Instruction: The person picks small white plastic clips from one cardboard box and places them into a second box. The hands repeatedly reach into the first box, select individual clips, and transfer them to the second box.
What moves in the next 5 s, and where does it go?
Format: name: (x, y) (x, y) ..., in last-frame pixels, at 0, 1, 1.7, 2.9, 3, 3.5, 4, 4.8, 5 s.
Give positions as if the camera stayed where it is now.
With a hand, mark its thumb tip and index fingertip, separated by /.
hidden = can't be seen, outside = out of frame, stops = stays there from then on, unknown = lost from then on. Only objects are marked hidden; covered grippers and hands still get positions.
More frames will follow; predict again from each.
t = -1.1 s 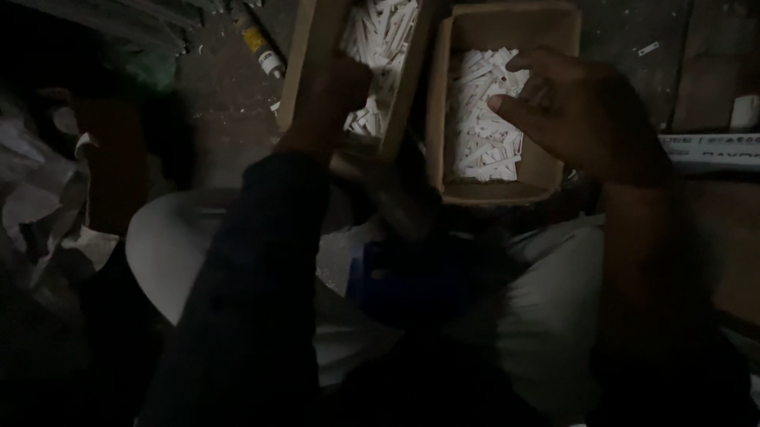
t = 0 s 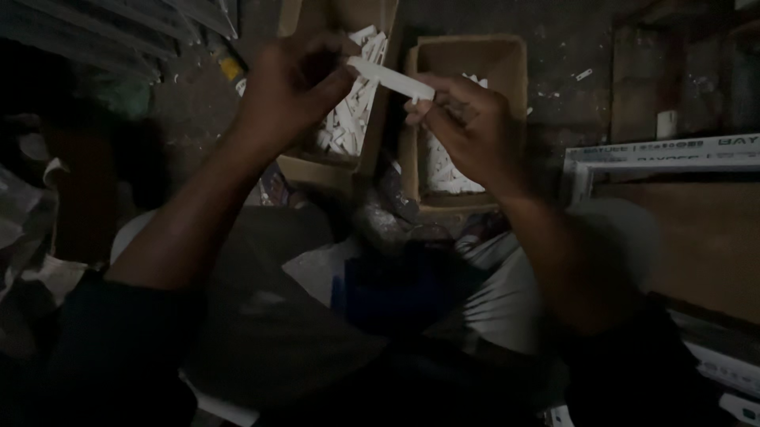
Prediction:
white plastic clip with pegs: (391, 78) (408, 80) (412, 94) (409, 101) (409, 101) (400, 71) (406, 74) (401, 83) (401, 83)
left hand: (352, 74)/(353, 52) (371, 85)/(368, 62) (366, 117)/(369, 93) (378, 127)/(378, 107) (382, 125)/(379, 108) (391, 105)/(400, 103) (396, 111)/(406, 100) (398, 120)/(401, 113) (400, 118)/(411, 109)
right hand: (421, 107)/(416, 80) (442, 84)/(434, 66) (443, 90)/(433, 75) (422, 99)/(422, 69) (420, 104)/(422, 69) (413, 114)/(415, 107) (415, 117)/(415, 115) (416, 123)/(410, 123) (419, 122)/(420, 126)

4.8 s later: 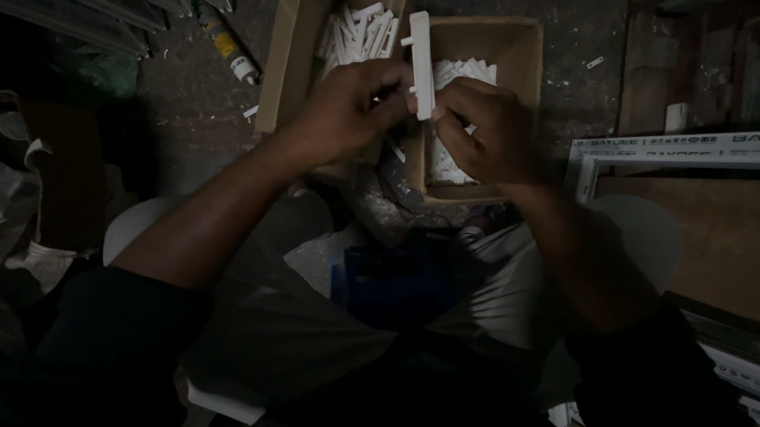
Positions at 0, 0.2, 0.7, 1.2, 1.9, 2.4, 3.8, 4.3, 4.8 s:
white plastic clip with pegs: (422, 65) (421, 64) (428, 59) (439, 33) (461, 37) (446, 53) (450, 68) (454, 38) (468, 27)
flat white plastic clip strip: hidden hidden hidden hidden hidden hidden hidden (442, 66) (415, 27)
left hand: (416, 106)/(420, 99) (419, 104)/(430, 94) (430, 115)/(437, 84) (430, 94)/(408, 62) (435, 70)/(434, 28) (421, 100)/(415, 72) (417, 114)/(426, 75) (421, 85)/(422, 53) (403, 61)/(398, 25)
right hand: (435, 109)/(428, 110) (438, 108)/(438, 113) (447, 112)/(449, 117) (452, 77)/(443, 88) (443, 99)/(436, 84) (424, 110)/(430, 105) (485, 55)/(488, 32) (443, 89)/(440, 75) (489, 64)/(480, 72)

